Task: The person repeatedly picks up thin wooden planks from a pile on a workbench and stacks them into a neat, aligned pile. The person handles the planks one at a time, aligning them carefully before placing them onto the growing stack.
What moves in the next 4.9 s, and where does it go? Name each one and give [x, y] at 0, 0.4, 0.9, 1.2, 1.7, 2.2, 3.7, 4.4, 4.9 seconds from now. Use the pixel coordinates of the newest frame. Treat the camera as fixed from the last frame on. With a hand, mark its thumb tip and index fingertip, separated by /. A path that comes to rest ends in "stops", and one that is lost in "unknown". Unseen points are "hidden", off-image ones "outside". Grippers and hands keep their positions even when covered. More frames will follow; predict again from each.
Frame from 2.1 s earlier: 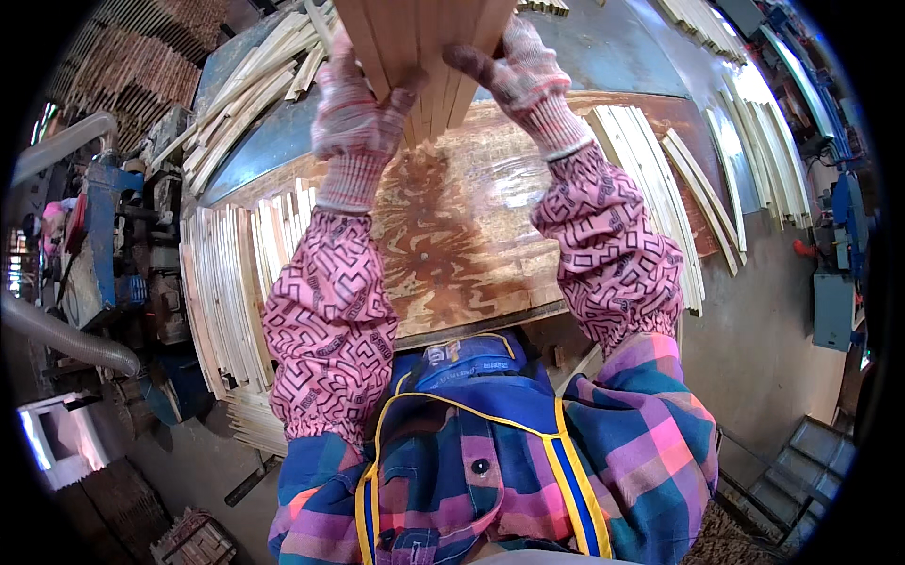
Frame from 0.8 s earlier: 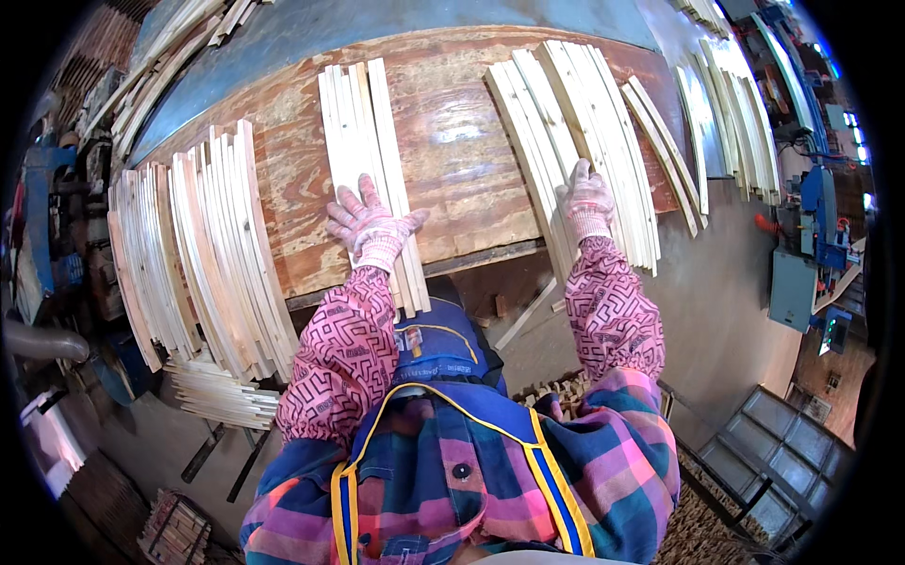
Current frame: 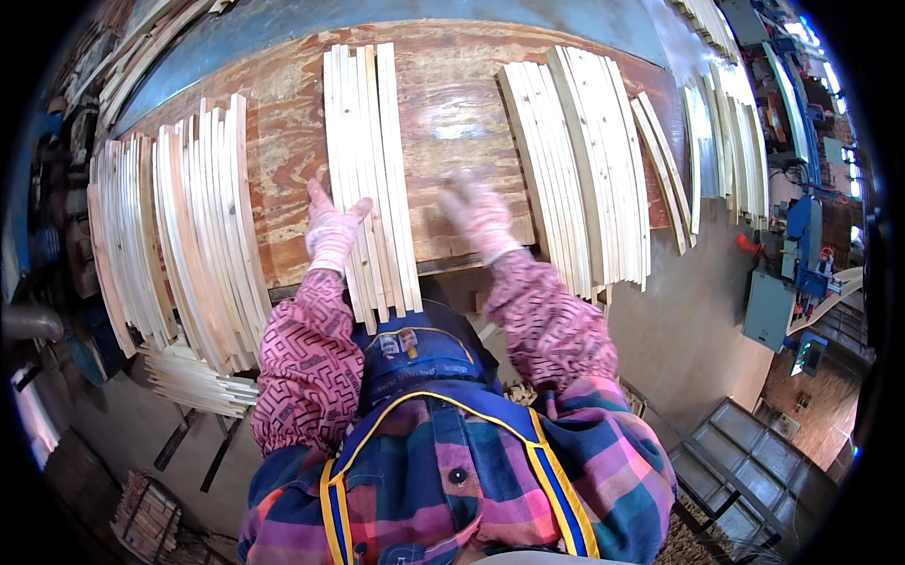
bundle of pale wooden planks: [368, 184] [406, 184] [541, 172] [545, 167] [561, 161] [561, 161] hidden hidden hidden
small bunch of pale planks: hidden hidden hidden [513, 171] [488, 184] [519, 173] hidden hidden [510, 141]
thin wooden plank: hidden hidden hidden hidden hidden hidden [186, 25] [331, 46] [398, 91]
left hand: [368, 205]/[317, 181] [416, 233]/[374, 195] [552, 227]/[496, 179] [544, 222]/[495, 185] [514, 221]/[475, 190] [538, 224]/[500, 191] [159, 33]/[161, 39] [325, 34]/[317, 53] [371, 178]/[364, 168]
right hand: [442, 194]/[452, 183] [424, 209]/[451, 197] [560, 198]/[583, 186] [593, 196]/[603, 183] [623, 185]/[629, 184] [628, 187]/[636, 185] outside [349, 55]/[374, 64] [365, 79]/[395, 55]

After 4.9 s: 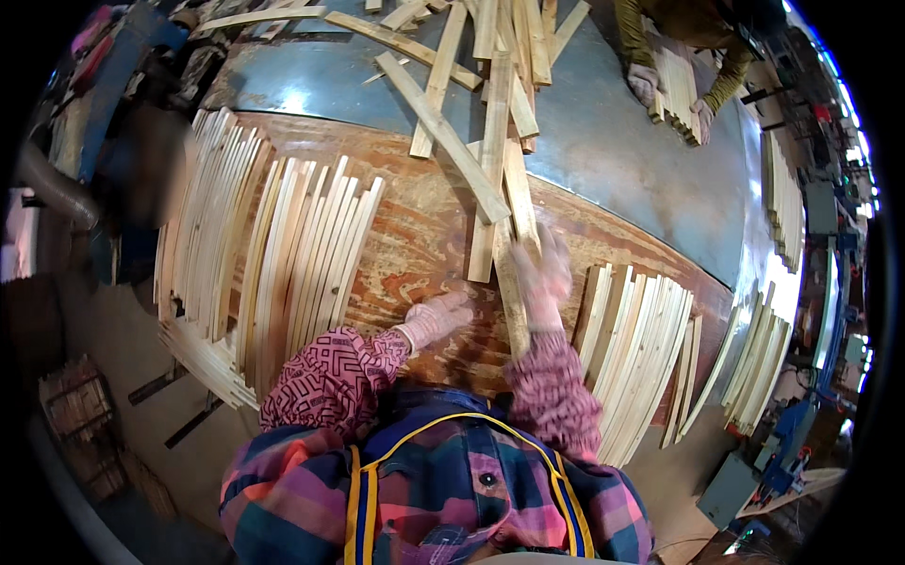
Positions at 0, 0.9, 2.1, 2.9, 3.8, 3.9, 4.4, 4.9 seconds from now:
thin wooden plank: [443, 137] [481, 163] hidden hidden hidden hidden hidden hidden
thin wooden plank: [491, 167] [232, 207] hidden hidden hidden hidden hidden hidden
thin wooden plank: [520, 233] [510, 266] [510, 266] [510, 266] [467, 282] [465, 281] [386, 267] [297, 255]
thin pinkish wooden plank: hidden hidden [437, 264] [384, 279] stops
thin wooden plank: hidden hidden [495, 261] [482, 308] [261, 292] hidden hidden hidden
thin wooden plank: hidden hidden hidden [535, 257] [507, 279] [507, 279] [507, 264] [505, 290]
left hand: [468, 317]/[464, 298] [240, 271]/[233, 270] [400, 298]/[399, 276] [458, 312]/[481, 321] [280, 337]/[252, 301] [277, 335]/[246, 302] [402, 343]/[393, 315] [313, 302]/[280, 270]
right hand: [512, 245]/[543, 227] [468, 226]/[495, 196] [415, 321]/[418, 310] [532, 312]/[565, 284] [467, 342]/[459, 328] [458, 345]/[456, 334] [508, 338]/[536, 313] [507, 347]/[501, 341]

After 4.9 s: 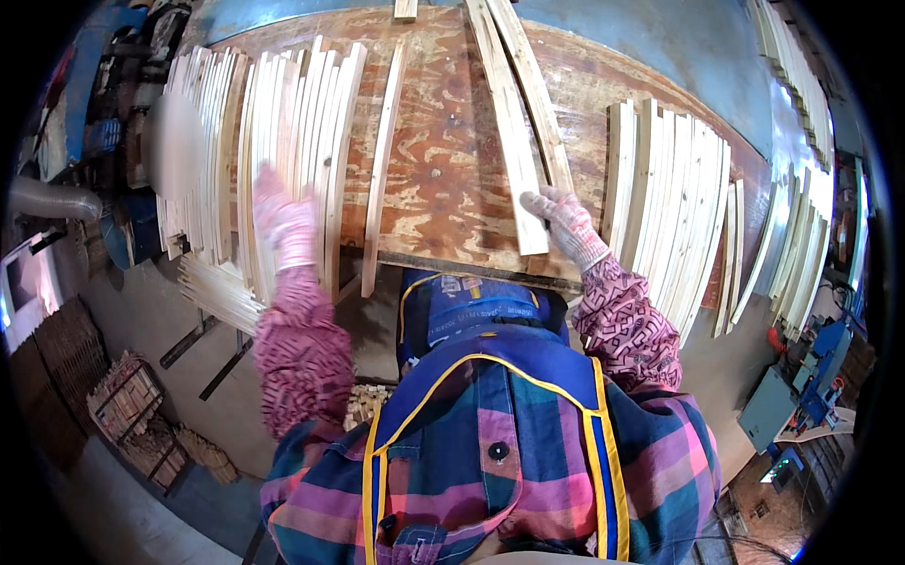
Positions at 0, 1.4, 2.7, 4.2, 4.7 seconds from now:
thin wooden plank: [511, 127] [391, 121] hidden [382, 122] [382, 122]
thin wooden plank: hidden outside [359, 11] hidden hidden
thin wooden plank: hidden outside outside [515, 117] [494, 130]
left hand: [303, 186]/[262, 162] [402, 213]/[379, 185] [372, 52]/[369, 44] [503, 89]/[513, 81] [494, 143]/[507, 135]
right hand: [525, 192]/[520, 194] [425, 172]/[426, 169] outside [570, 149]/[567, 155] [541, 20]/outside

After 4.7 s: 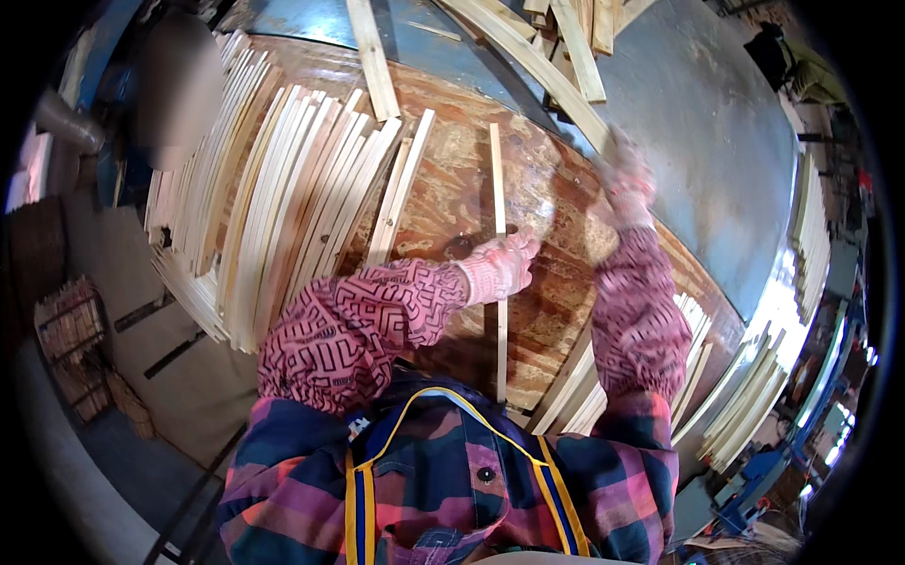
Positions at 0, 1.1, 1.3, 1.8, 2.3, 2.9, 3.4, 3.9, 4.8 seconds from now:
thin pinkish wooden plank: [387, 212] [387, 212] [387, 212] [405, 214] [423, 217] [472, 228] [449, 269] stops
thin wooden plank: [400, 198] [400, 198] [400, 198] [422, 202] [445, 207] [484, 222] [473, 258] hidden hidden
thin wooden plank: [501, 254] [349, 254] hidden hidden hidden hidden hidden hidden hidden
thin wooden plank: [537, 68] [505, 202] [481, 217] [470, 212] [458, 207] [496, 217] [472, 267] stops
thin yellowish wooden plank: hidden [378, 61] [378, 61] [378, 61] [464, 10] [546, 253] [525, 285] [489, 285] [318, 310]
thin knotty wooden plank: [369, 49] [369, 49] [369, 49] [378, 38] [527, 30] [564, 252] [534, 275] [535, 263] [550, 257]
left hand: [495, 263]/[511, 256] [342, 287]/[329, 250] [389, 294]/[364, 251] [430, 285]/[403, 236] [419, 287]/[405, 241] [460, 294]/[443, 240] [507, 336]/[511, 316] [458, 349]/[465, 307] [314, 356]/[342, 313]
right hand: [593, 155]/[612, 128] [498, 269]/[489, 266] [447, 305]/[462, 283] [340, 82]/[385, 49] outside [556, 289]/[532, 273] [528, 308]/[529, 292] [521, 294]/[538, 279] [474, 340]/[510, 329]

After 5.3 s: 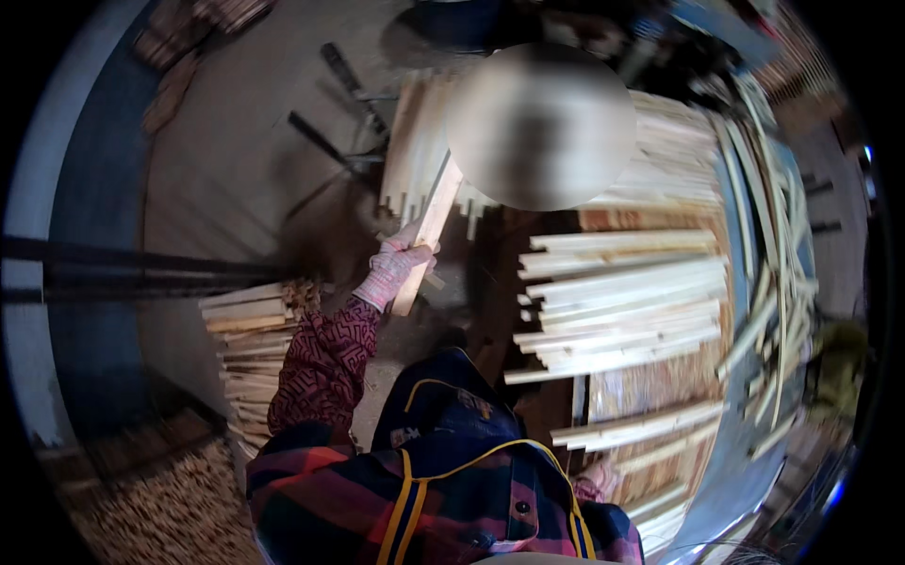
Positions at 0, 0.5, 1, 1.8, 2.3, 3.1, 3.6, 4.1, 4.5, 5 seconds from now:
thin yellowish wooden plank: [434, 219] [372, 128] [384, 135] hidden hidden hidden hidden hidden hidden hidden
thin knotty wooden plank: hidden hidden hidden [659, 437] [669, 453] [657, 399] hidden hidden hidden hidden
thin wooden plank: hidden hidden hidden hidden hidden [756, 365] [771, 314] [753, 354] [724, 334] [641, 283]
thin wooden plank: hidden hidden hidden hidden hidden hidden [777, 298] [777, 298] [771, 293] [738, 401]
left hand: [431, 252]/[430, 222] [367, 183]/[362, 177] [380, 141]/[391, 144] [558, 383]/[583, 354] [629, 426]/[647, 398] [645, 406]/[659, 395] [616, 363]/[642, 338] [712, 366]/[706, 359] [647, 387]/[645, 365] [563, 314]/[581, 271]
right hand: [608, 447]/[621, 464] [613, 424]/[633, 437] [614, 426]/[635, 435] [607, 436]/[627, 454] [634, 462]/[638, 454] [649, 455]/[666, 446] [713, 335]/[720, 339] [729, 352]/[730, 347] [738, 315]/[735, 311] [681, 439]/[681, 428]

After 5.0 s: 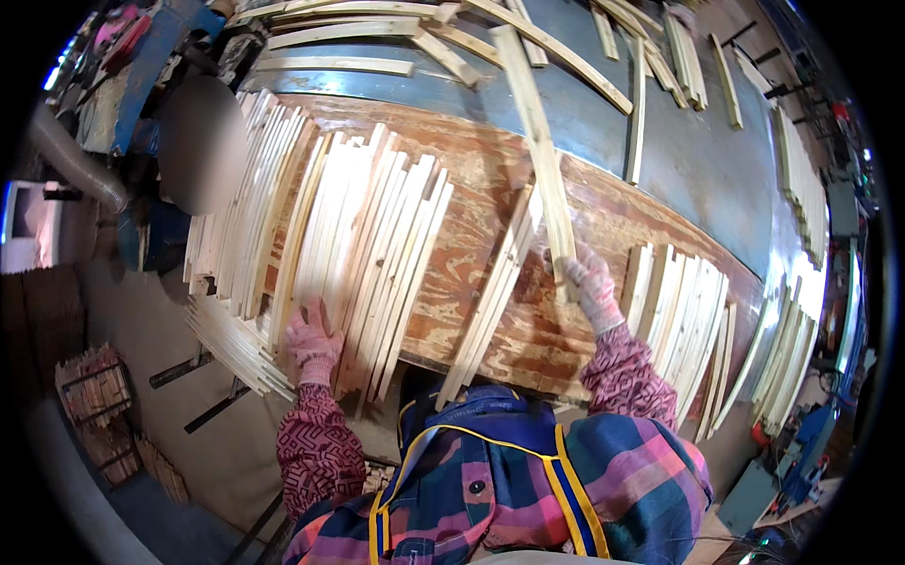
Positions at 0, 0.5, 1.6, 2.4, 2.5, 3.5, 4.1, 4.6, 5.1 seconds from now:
thin wooden plank: [542, 162] [520, 235] [487, 273] [487, 273] [487, 273] [487, 273] hidden hidden hidden
thin wooden plank: [337, 64] [337, 64] [398, 111] [425, 185] [432, 198] [412, 269] hidden hidden hidden
thin wooden plank: hidden hidden [501, 16] [571, 167] [570, 177] [558, 260] [491, 254] hidden hidden
thin wooden plank: hidden hidden hidden [585, 155] [591, 181] [598, 200] [598, 200] [598, 200] [601, 234]
thin wooden plank: hidden hidden hidden [473, 95] [473, 95] [473, 95] [473, 95] [547, 173] [513, 239]
left hand: [341, 333]/[312, 299] [507, 316]/[493, 271] [430, 146]/[427, 133] [407, 251]/[446, 242] [411, 276]/[452, 261] [405, 349]/[399, 318] [476, 357]/[457, 316] [541, 210]/[544, 211] [499, 325]/[488, 283]
right hand: [563, 259]/[559, 245] [508, 314]/[505, 315] [456, 81]/[460, 44] [590, 267]/[615, 251] [573, 285]/[604, 272] [526, 346]/[532, 340] [555, 219]/[561, 200] [588, 220]/[576, 228] [576, 272]/[575, 260]

